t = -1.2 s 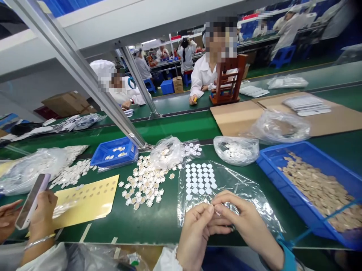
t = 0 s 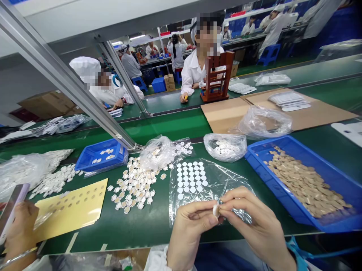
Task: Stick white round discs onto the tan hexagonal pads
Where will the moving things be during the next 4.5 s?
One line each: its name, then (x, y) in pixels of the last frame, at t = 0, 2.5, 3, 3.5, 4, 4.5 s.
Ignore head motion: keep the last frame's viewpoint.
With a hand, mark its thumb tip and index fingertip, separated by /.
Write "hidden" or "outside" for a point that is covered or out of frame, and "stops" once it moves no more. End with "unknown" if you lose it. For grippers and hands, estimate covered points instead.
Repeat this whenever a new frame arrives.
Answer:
white and tan hexagonal pad: (215, 212) (192, 199) (190, 189) (195, 196) (212, 207) (212, 209)
white round disc: hidden hidden hidden (208, 217) (215, 208) (214, 210)
left hand: (221, 217)/(218, 204) (192, 200)/(194, 193) (187, 190)/(190, 187) (193, 196)/(193, 185) (209, 212)/(211, 199) (210, 211)/(213, 200)

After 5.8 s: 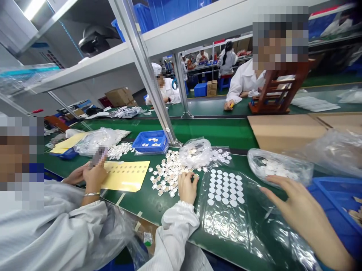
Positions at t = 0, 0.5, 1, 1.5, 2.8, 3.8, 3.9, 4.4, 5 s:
white and tan hexagonal pad: hidden (210, 184) (247, 212) (251, 224) (254, 220) (258, 222) stops
left hand: (197, 177)/(198, 176) (212, 184)/(209, 181) (247, 205)/(246, 214) (250, 220)/(252, 217) (261, 227)/(255, 213) (265, 229)/(258, 215) stops
right hand: (264, 188)/(268, 179) (242, 205)/(240, 199) (245, 205)/(241, 210) (246, 211)/(243, 212) (265, 223)/(263, 224) (268, 224)/(267, 227) (269, 225)/(268, 226) (269, 224)/(272, 230) (267, 225)/(272, 234)

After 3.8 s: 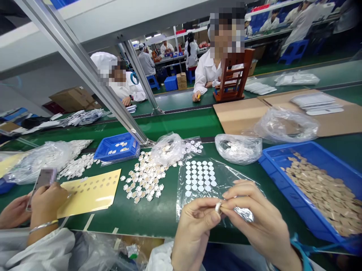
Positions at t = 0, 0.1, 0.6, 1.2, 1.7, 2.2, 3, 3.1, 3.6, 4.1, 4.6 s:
white and tan hexagonal pad: (218, 208) (220, 208) (221, 206) (220, 207) (216, 202) (197, 176) (211, 174) (210, 175) (213, 189) (222, 200) (224, 202)
white round disc: hidden hidden hidden hidden hidden hidden hidden (209, 200) (226, 201) (225, 202) (227, 204)
left hand: (222, 213)/(218, 201) (224, 214)/(221, 201) (225, 212)/(221, 201) (223, 214)/(220, 202) (213, 201)/(211, 194) (195, 175)/(196, 172) (207, 173)/(210, 171) (207, 174)/(209, 171) (210, 189)/(212, 182) (219, 201)/(224, 191) (223, 202)/(228, 193)
right hand: (226, 206)/(225, 210) (228, 206)/(225, 209) (227, 206)/(229, 211) (226, 207)/(229, 214) (229, 211)/(232, 219) unknown

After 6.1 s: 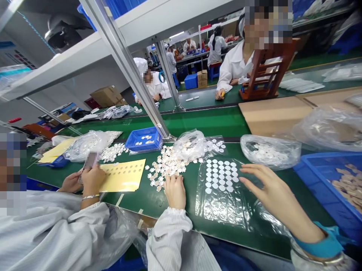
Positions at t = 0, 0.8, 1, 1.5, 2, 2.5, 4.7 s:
white and tan hexagonal pad: hidden (239, 191) (248, 199) (248, 196) (249, 198) (250, 198) (207, 170)
left hand: (185, 178)/(189, 180) (234, 185)/(241, 194) (248, 194)/(245, 198) (253, 200)/(252, 189) (255, 201)/(253, 190) (255, 204)/(253, 192) (206, 170)/(206, 166)
right hand: (247, 176)/(246, 170) (240, 187)/(241, 189) (246, 189)/(242, 191) (258, 197)/(255, 198) (259, 199)/(260, 204) (260, 198)/(260, 200) unknown

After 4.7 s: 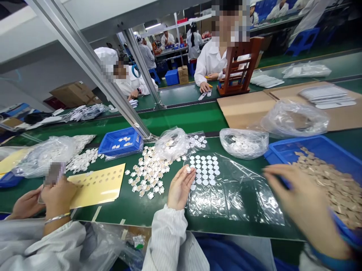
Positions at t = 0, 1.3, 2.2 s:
white and tan hexagonal pad: (188, 169) (201, 172) (224, 190)
white round disc: hidden (205, 204) (227, 192)
left hand: (186, 169)/(187, 166) (197, 171)/(201, 166) (222, 190)/(228, 182)

